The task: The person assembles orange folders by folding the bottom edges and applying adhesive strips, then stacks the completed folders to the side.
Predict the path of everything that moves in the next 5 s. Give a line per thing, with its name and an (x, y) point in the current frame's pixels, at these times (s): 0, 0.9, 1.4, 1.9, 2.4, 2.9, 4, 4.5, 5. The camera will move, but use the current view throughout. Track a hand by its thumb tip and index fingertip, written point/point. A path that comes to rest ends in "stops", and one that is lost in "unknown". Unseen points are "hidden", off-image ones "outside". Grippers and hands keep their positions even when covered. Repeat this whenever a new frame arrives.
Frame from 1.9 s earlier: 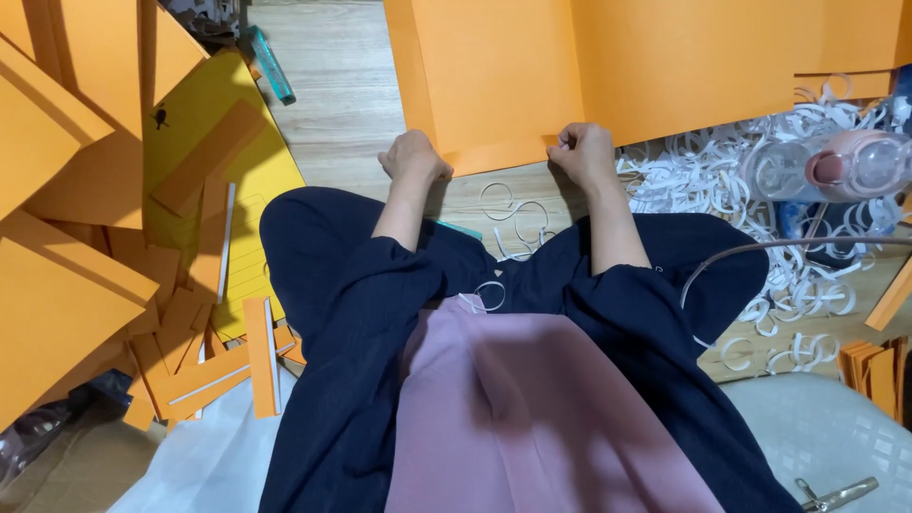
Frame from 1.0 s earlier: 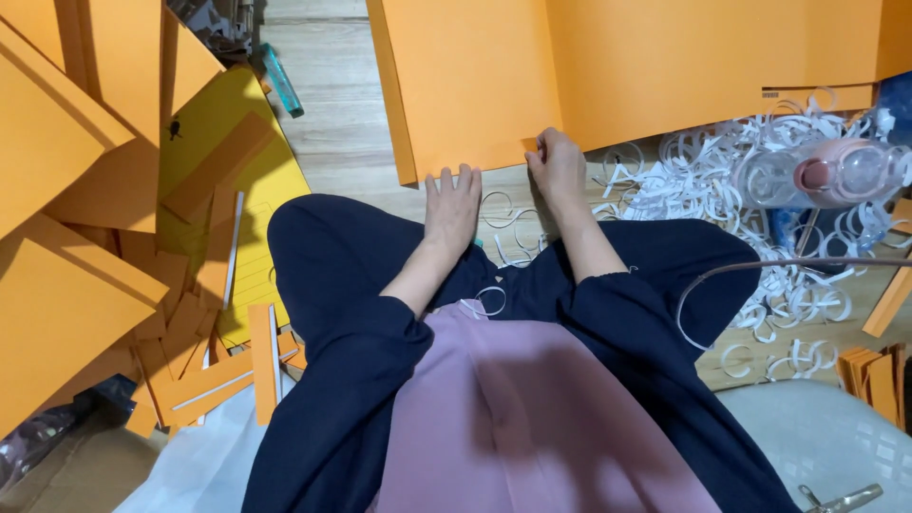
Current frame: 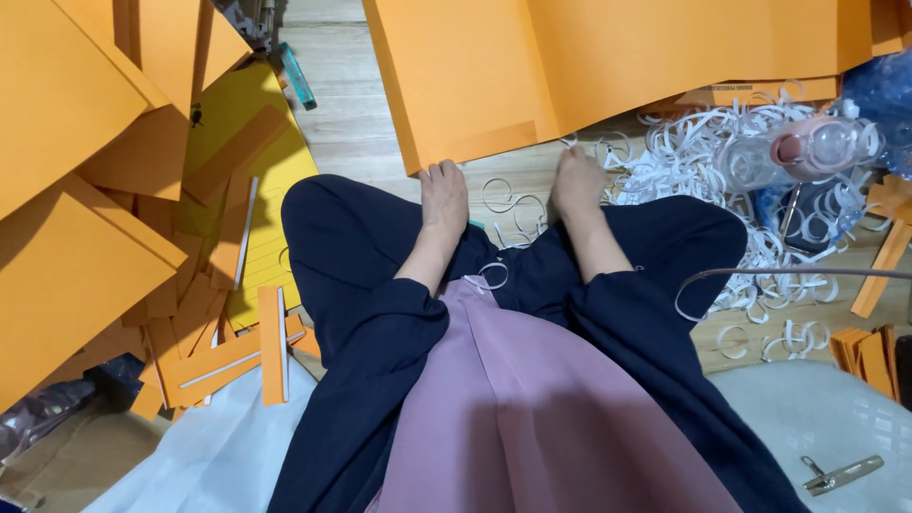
small teal block tool: (476, 225) (476, 225) (468, 209) (448, 162) (535, 159) stops
left hand: (454, 180)/(451, 175) (435, 160)/(432, 156) (434, 166)/(430, 157) (432, 167)/(429, 156) (429, 167)/(427, 156) (428, 165)/(428, 156) (433, 160)/(433, 150) (434, 163)/(432, 152) (429, 167)/(428, 153)
right hand: (566, 173)/(564, 166) (468, 238)/(460, 215) (465, 225)/(477, 218) (451, 177)/(458, 167) (529, 279)/(522, 257) (867, 185)/(905, 185) (797, 183)/(870, 163) (829, 184)/(900, 177) (531, 177)/(543, 153)

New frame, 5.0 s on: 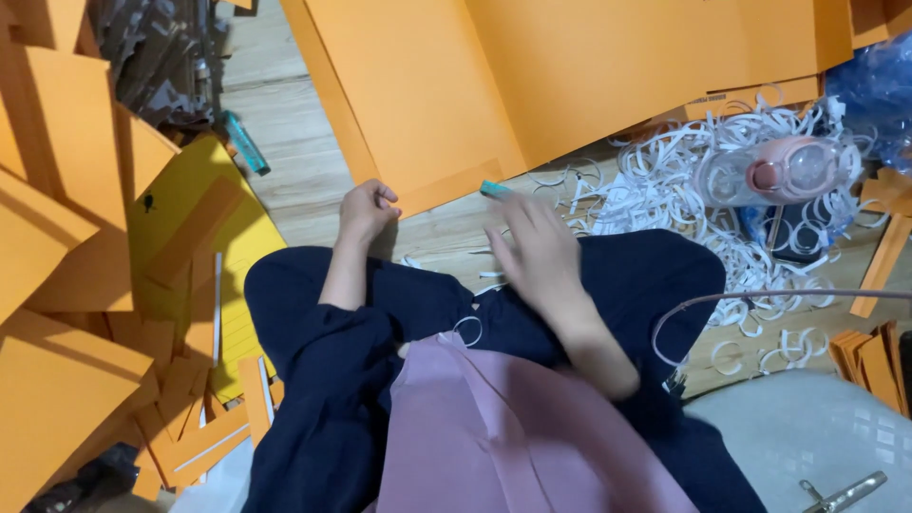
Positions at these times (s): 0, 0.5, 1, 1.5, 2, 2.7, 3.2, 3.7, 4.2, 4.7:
open orange folder: (510, 71) (510, 71) (510, 71) (510, 71) (507, 86) (489, 86) outside (351, 43) (356, 91) (348, 115)
small teal block tool: (499, 191) (414, 205) (494, 180) (409, 261) (411, 253) hidden hidden hidden hidden hidden
left hand: (396, 214)/(393, 201) (393, 212)/(388, 195) (389, 208)/(384, 193) (381, 183)/(386, 189) (382, 188)/(374, 184) (318, 141)/(326, 133) (258, 132)/(138, 121) (430, 173)/(400, 159) (427, 237)/(422, 233) (229, 254)/(219, 248)
right hand: (493, 239)/(503, 213) (423, 221)/(430, 207) (485, 193)/(497, 186) (417, 270)/(420, 256) (421, 267)/(422, 255) (483, 24)/outside outside outside (518, 86)/(524, 78) (497, 128)/(501, 119)

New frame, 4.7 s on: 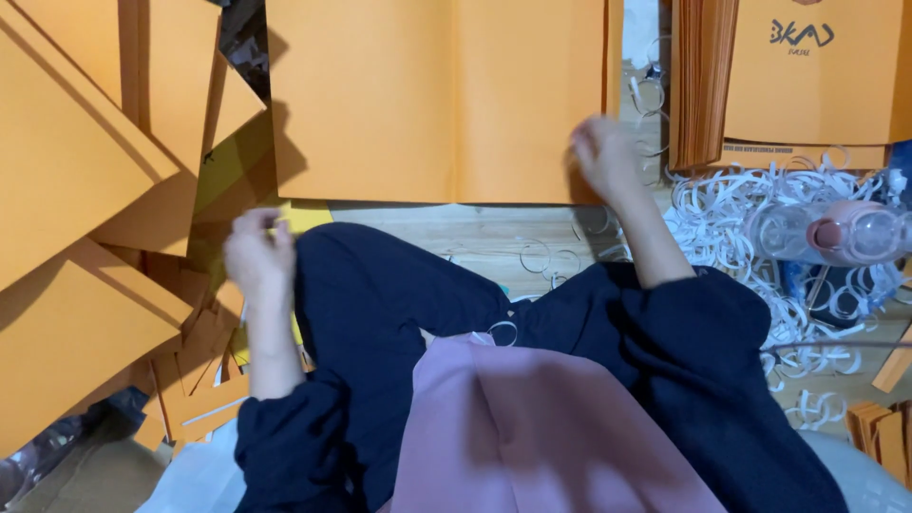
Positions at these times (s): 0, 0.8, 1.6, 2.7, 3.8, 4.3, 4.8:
orange adhesive paper strip: (228, 292) (413, 200) (503, 182) stops
left hand: (287, 225)/(279, 217) (410, 213)/(406, 205) (452, 193)/(452, 198) (461, 204)/(463, 203) stops
right hand: (572, 146)/(579, 138) (535, 194)/(532, 171) (551, 177)/(557, 167) (469, 212)/(473, 214) (478, 208)/(482, 208) (473, 214)/(474, 214) (469, 214)/(473, 213)

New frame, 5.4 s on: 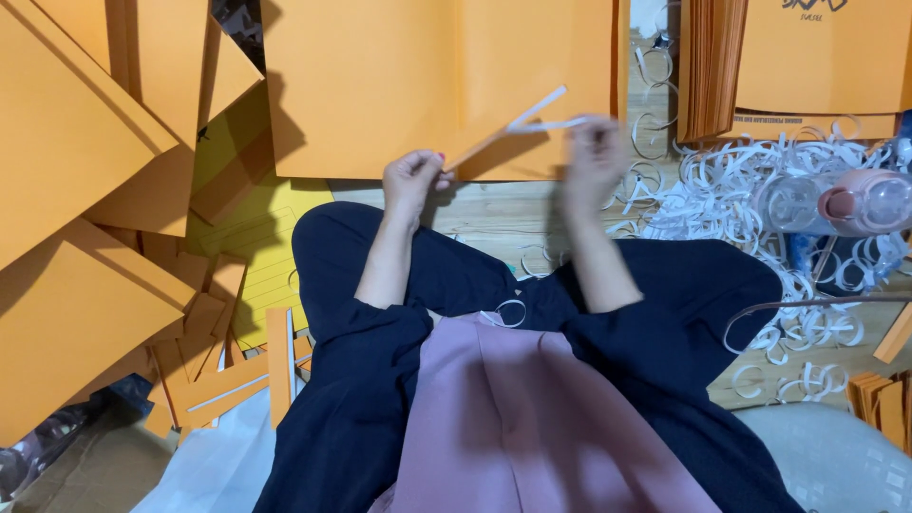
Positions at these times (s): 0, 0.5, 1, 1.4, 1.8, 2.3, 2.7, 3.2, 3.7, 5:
orange adhesive paper strip: (496, 125) (394, 77) (520, 83) (566, 132) (574, 133) (593, 140) (513, 173) (471, 150) (514, 133) (556, 143)
left hand: (440, 157)/(442, 159) (398, 141)/(389, 147) (492, 162)/(489, 159) (486, 165)/(481, 146) (498, 182)/(498, 156) (491, 141)/(511, 146) (468, 146)/(474, 132) (438, 137)/(425, 129) (479, 134)/(463, 130) (513, 143)/(507, 145)
right hand: (583, 126)/(580, 127) (513, 308)/(501, 311) (500, 172)/(496, 163) (621, 126)/(622, 121) (542, 157)/(535, 156) (594, 188)/(577, 191) (553, 195)/(559, 194) (610, 146)/(594, 140) (585, 143)/(581, 155) (611, 157)/(614, 156)

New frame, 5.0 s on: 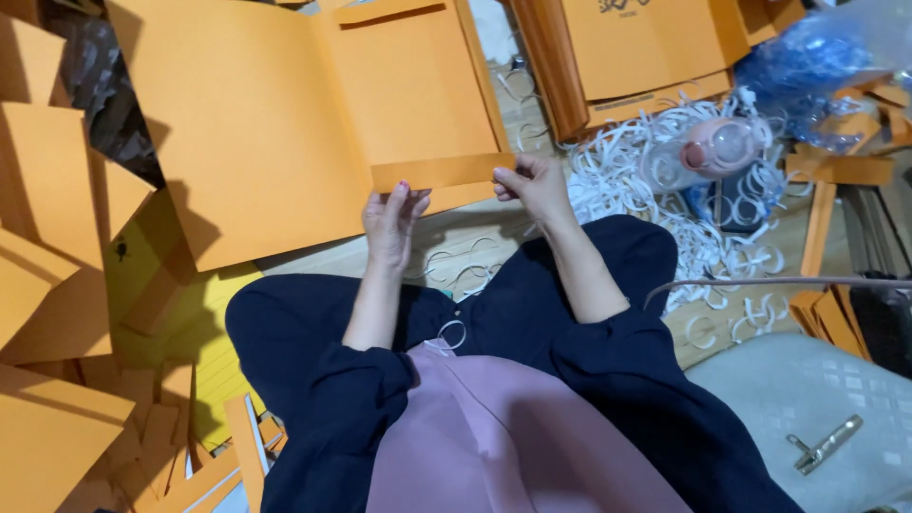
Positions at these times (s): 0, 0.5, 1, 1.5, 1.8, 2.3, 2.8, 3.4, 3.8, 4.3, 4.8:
orange adhesive paper strip: (442, 172) (436, 173) (439, 181) (432, 173) (433, 169) (447, 169) (438, 190) (441, 193) stops
left hand: (405, 183)/(403, 185) (376, 191)/(375, 188) (381, 204)/(352, 173) (383, 200)/(379, 198) (388, 193)/(381, 184) (407, 195)/(398, 191) (399, 211)/(389, 211) (397, 215)/(395, 213) stops
right hand: (495, 171)/(499, 169) (495, 180)/(487, 172) (502, 159)/(497, 147) (491, 158)/(491, 151) (494, 149)/(497, 142) (497, 158)/(504, 154) (487, 183)/(493, 180) (490, 186)/(494, 184) stops

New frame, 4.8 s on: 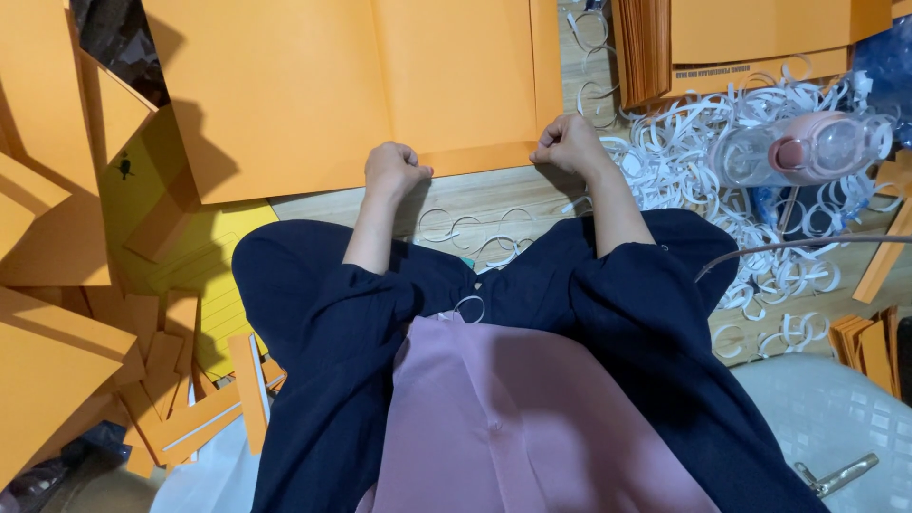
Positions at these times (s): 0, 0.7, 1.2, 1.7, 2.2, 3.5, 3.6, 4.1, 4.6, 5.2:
small teal block tool: (469, 262) (469, 262) (469, 262) (469, 262) (469, 262) (469, 262) (469, 262) (440, 265) (451, 159) (514, 148)
left hand: (426, 174)/(417, 174) (425, 174)/(417, 174) (425, 173)/(418, 173) (427, 175)/(418, 172) (426, 169)/(400, 135) (412, 177)/(430, 168) (414, 182)/(430, 170) (414, 187)/(430, 173) (411, 174)/(421, 167) (404, 146)/(409, 152)
right hand: (534, 157)/(539, 154) (530, 159)/(539, 155) (530, 160)/(540, 157) (530, 158)/(540, 156) (533, 147)/(541, 146) (455, 257)/(456, 245) (454, 272)/(447, 252) (453, 272)/(453, 250) (456, 169)/(467, 163) (506, 161)/(518, 159)

